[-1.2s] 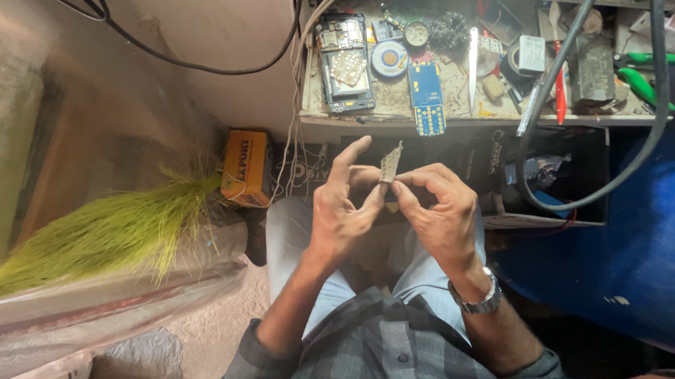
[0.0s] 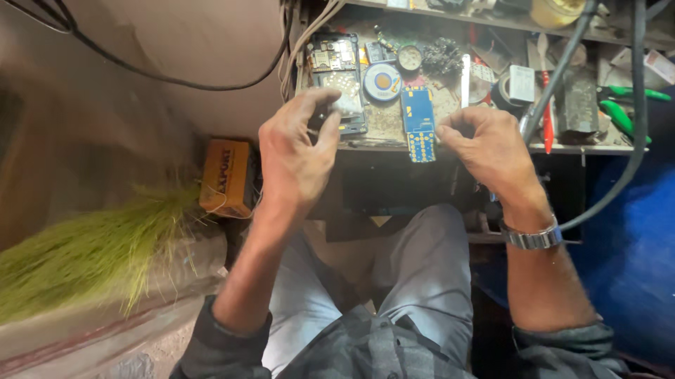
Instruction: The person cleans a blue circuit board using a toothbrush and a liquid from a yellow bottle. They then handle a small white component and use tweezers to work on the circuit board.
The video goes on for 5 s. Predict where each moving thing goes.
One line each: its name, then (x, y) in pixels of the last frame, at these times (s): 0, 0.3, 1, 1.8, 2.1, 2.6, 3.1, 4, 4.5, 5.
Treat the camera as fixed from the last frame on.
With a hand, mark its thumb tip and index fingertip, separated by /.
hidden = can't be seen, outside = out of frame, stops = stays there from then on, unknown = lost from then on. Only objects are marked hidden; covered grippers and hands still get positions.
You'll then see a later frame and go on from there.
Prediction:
beige perforated keypad dome sheet: (346, 104) (343, 97) (351, 88) stops
left hand: (337, 116)/(334, 93) (339, 109)/(338, 87) (337, 119)/(339, 86) (396, 174)/(400, 148) stops
right hand: (440, 130)/(444, 128) (436, 138)/(438, 130) (441, 141)/(438, 126) (432, 147)/(429, 132) (432, 149)/(428, 134) stops

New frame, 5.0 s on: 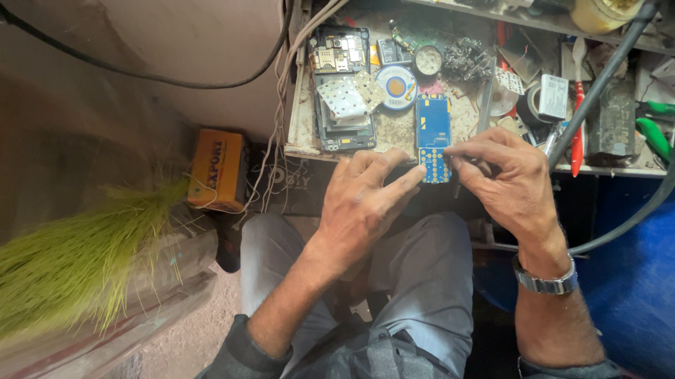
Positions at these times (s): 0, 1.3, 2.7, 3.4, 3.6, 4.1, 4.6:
metal tweezers: (487, 97) (546, 103) (514, 163) stops
right hand: (455, 163)/(450, 147) (562, 118)/(565, 111) (466, 154)/(475, 151) stops

